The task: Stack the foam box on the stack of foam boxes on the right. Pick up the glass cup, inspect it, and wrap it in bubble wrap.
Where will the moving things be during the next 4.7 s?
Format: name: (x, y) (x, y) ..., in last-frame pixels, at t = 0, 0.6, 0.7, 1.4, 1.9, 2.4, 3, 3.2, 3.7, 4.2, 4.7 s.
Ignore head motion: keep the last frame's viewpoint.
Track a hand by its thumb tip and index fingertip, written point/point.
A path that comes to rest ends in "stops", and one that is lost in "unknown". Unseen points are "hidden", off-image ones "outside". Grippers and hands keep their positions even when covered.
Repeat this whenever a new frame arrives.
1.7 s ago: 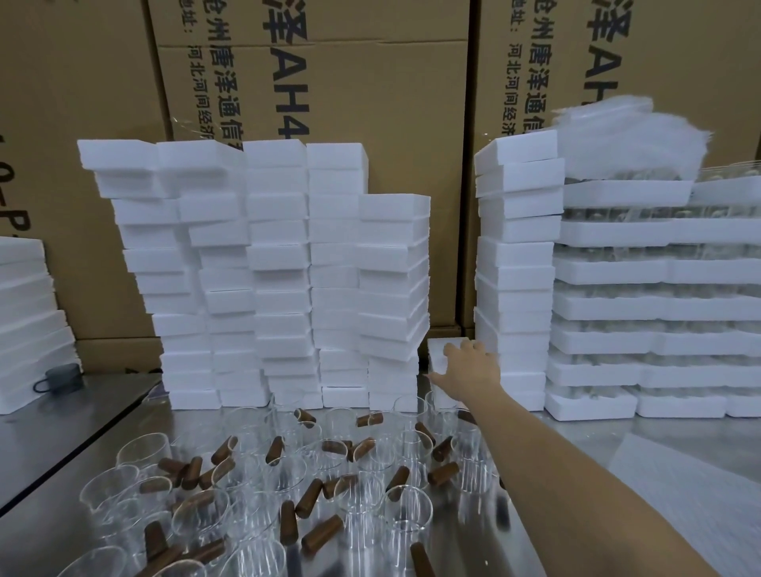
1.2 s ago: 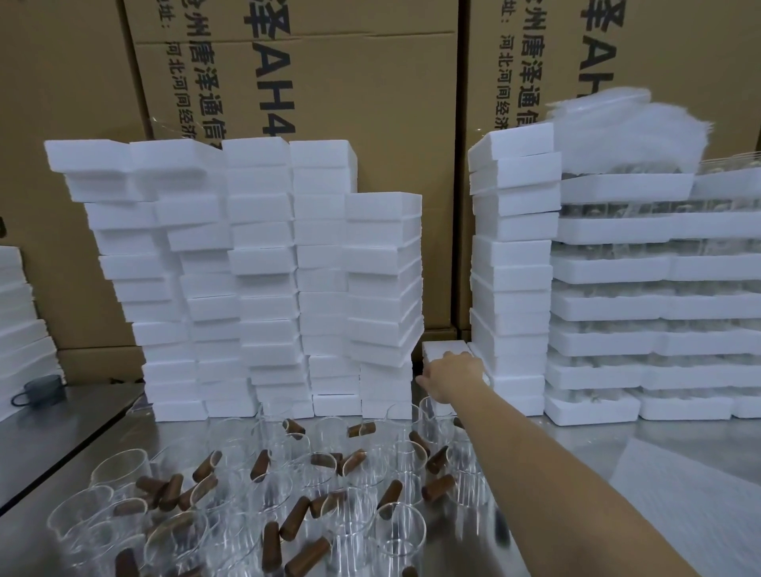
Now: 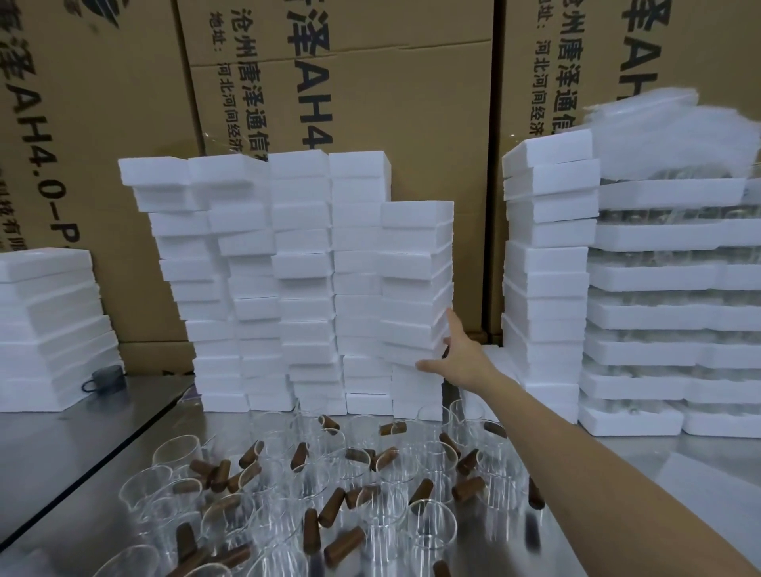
white foam box base: (417, 214) (415, 214) (414, 214) (526, 315) (679, 453) outside outside stops
white foam box lid: (417, 239) (411, 237) (410, 237) (516, 353) (672, 525) outside outside stops
glass cup with wooden handle: (521, 466) (521, 466) (521, 466) (521, 466) (521, 466) (521, 466) (521, 466) (521, 466) (527, 456) (525, 452) (570, 526)

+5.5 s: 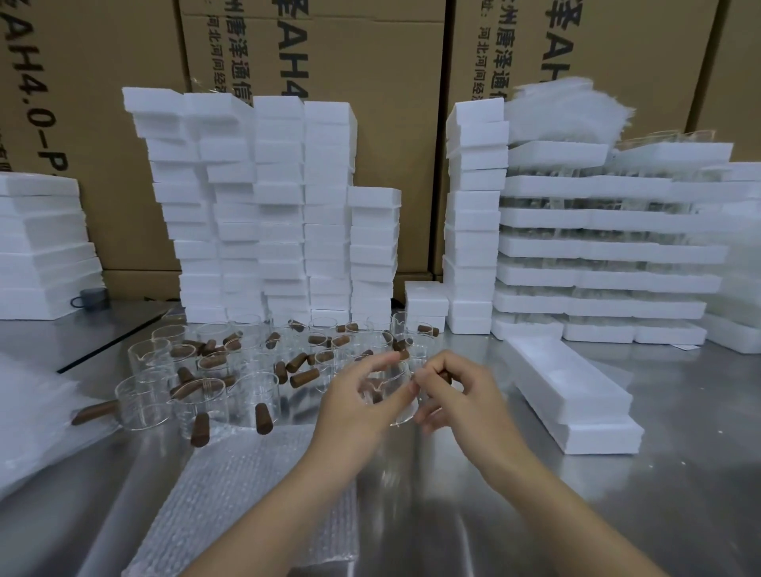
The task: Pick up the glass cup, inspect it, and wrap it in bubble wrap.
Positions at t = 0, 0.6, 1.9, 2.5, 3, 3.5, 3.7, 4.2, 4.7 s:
glass cup with wooden handle: (394, 393) (397, 389) (390, 322) (390, 335) (390, 341) (414, 336) (409, 343) (399, 347) (395, 369)
left hand: (423, 374)/(401, 343) (423, 393)/(389, 353) (408, 355)/(371, 291) (422, 367)/(374, 296) (403, 342)/(371, 309) (398, 340)/(408, 347) (388, 343)/(408, 356) (378, 346)/(422, 374) (367, 335)/(392, 364)
right hand: (418, 370)/(422, 391) (432, 378)/(441, 407) (430, 342)/(414, 391) (444, 334)/(420, 371) (409, 372)/(422, 326) (408, 366)/(435, 309) (407, 368)/(429, 316) (399, 379)/(417, 326) (402, 389)/(410, 396)

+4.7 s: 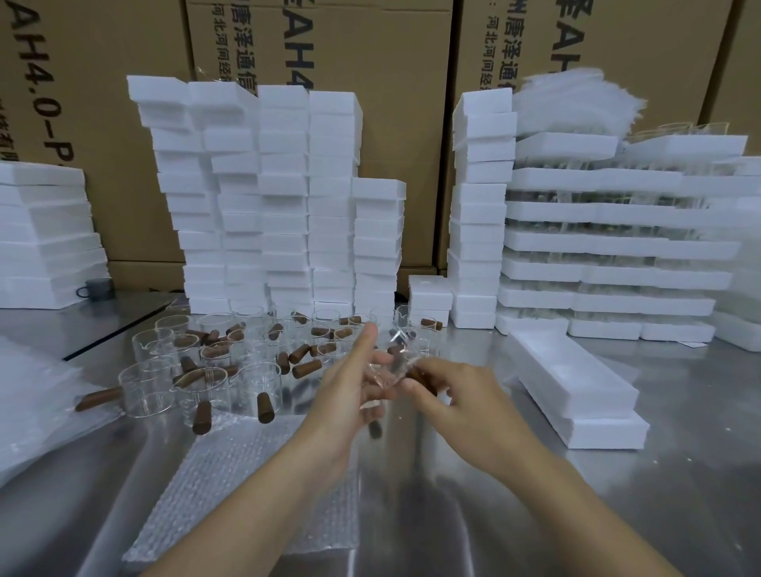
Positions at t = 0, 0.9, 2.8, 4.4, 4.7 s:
glass cup with wooden handle: (398, 360) (414, 333) (423, 334) (404, 347) (382, 344)
bubble wrap bag: (241, 482) (352, 471) (462, 367) (451, 404) (424, 373)
left hand: (370, 324)/(395, 355) (388, 377)/(384, 402) (406, 393)/(415, 349) (403, 348)/(395, 320) (389, 338)/(382, 318)
right hand: (405, 379)/(413, 387) (424, 353)/(416, 379) (430, 373)/(406, 358) unknown

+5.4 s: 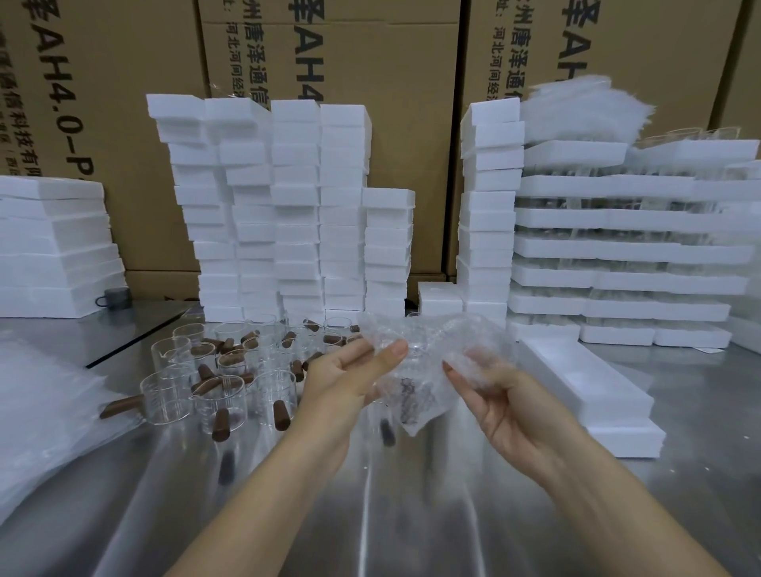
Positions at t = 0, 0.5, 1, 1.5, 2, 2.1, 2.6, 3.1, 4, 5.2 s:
white foam box base: (587, 383) (587, 383) (587, 383) (587, 383) (587, 383) (587, 383) (587, 383) (587, 383) (587, 383) (404, 458)
glass cup with wooden handle: (402, 355) (402, 362) (412, 384) (410, 374) (396, 354) (400, 353) (411, 364) (402, 373) (405, 383) (381, 381)
bubble wrap bag: (428, 363) (408, 368) (415, 394) (411, 388) (404, 355) (407, 354) (417, 365) (407, 374) (406, 384) (387, 383)
left hand: (406, 345)/(396, 337) (395, 336)/(404, 350) (417, 351)/(419, 369) (402, 339)/(412, 356) (408, 353)/(397, 345) (417, 357)/(401, 342) (432, 356)/(397, 345) (424, 396)/(414, 346) (439, 392)/(405, 346) (417, 380)/(384, 345)
right hand: (460, 382)/(454, 350) (430, 368)/(423, 345) (437, 396)/(433, 377) (422, 389)/(421, 370) (426, 377)/(432, 353) (434, 375)/(438, 353) (447, 370)/(445, 352) (432, 385)/(435, 378) (470, 364)/(461, 343) (445, 462)/(434, 450)

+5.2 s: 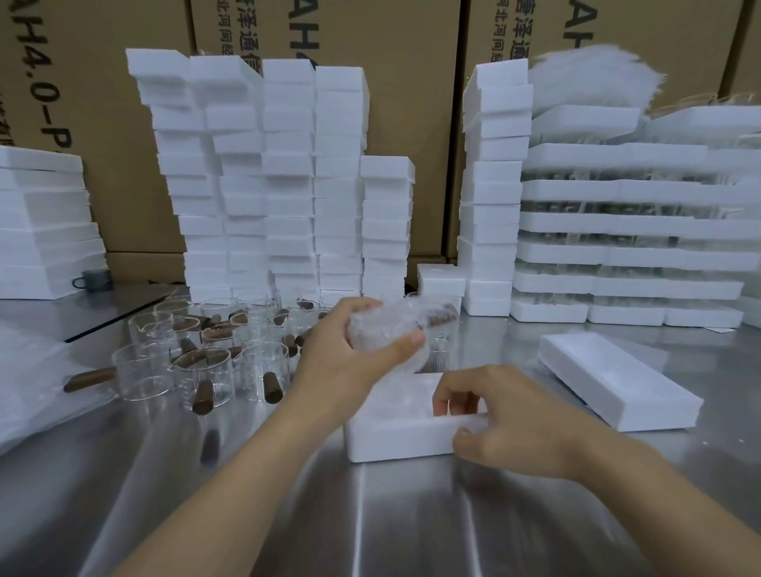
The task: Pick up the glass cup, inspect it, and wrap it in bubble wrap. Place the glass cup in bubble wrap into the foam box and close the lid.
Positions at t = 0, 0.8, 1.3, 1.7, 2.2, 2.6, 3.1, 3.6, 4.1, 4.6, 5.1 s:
white foam box base: (413, 426) (430, 430) (430, 430) (430, 430) (430, 430) (430, 430) (430, 430) (430, 430) (430, 430) (430, 430) (430, 439)
white foam box lid: (618, 381) (618, 381) (618, 381) (618, 381) (601, 372) (445, 280) (467, 290) (444, 332) (439, 365) (436, 382) (435, 384)
glass cup with wooden handle: (388, 333) (405, 381) (401, 385) (403, 389) (413, 391) (406, 392) (406, 392) (406, 392) hidden hidden hidden
bubble wrap bag: (396, 331) (412, 381) (408, 385) (415, 391) (425, 394) (418, 392) (418, 392) (418, 392) hidden hidden hidden
left hand: (428, 339)/(387, 306) (420, 391)/(398, 342) (417, 385)/(398, 350) (417, 360)/(409, 337) (407, 338)/(409, 323) (423, 353)/(394, 282) (414, 315)/(393, 269) (405, 347)/(380, 293) (396, 392)/(383, 330) (385, 423)/(379, 346) (400, 361)/(376, 328)
right hand: (458, 433)/(445, 420) (447, 387)/(448, 374) (447, 404)/(453, 399) (450, 384)/(452, 382) (583, 385)/(584, 359) (479, 328)/(463, 304) (460, 324)/(441, 284) (527, 288)/(497, 316) (495, 343)/(493, 359) (491, 354)/(482, 367) (471, 354)/(462, 361)

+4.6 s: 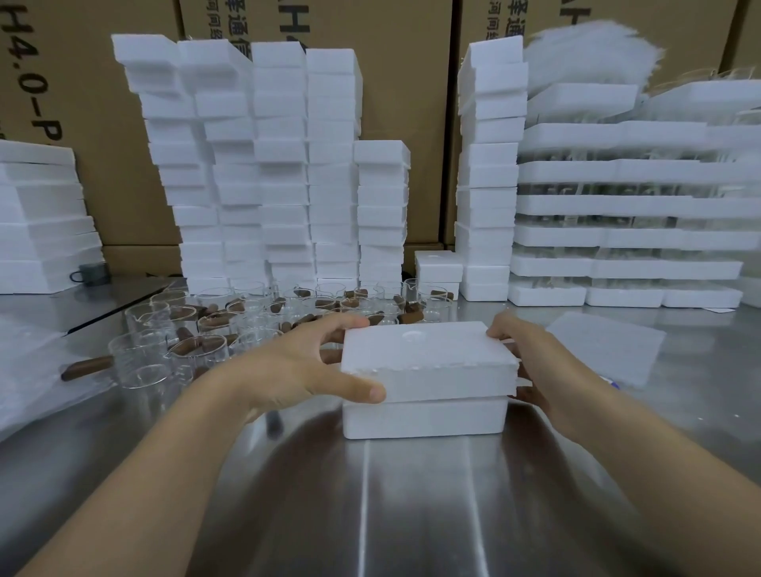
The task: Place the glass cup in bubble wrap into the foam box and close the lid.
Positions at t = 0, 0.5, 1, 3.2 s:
white foam box base: (424, 418) (423, 417) (426, 376) hidden
white foam box lid: (429, 360) (427, 362) (433, 323) hidden
left hand: (380, 403)/(373, 329) (393, 341)/(370, 311) (394, 325)/(389, 304) unknown
right hand: (486, 335)/(477, 348) (465, 334)/(458, 343) (484, 316)/(472, 309) unknown

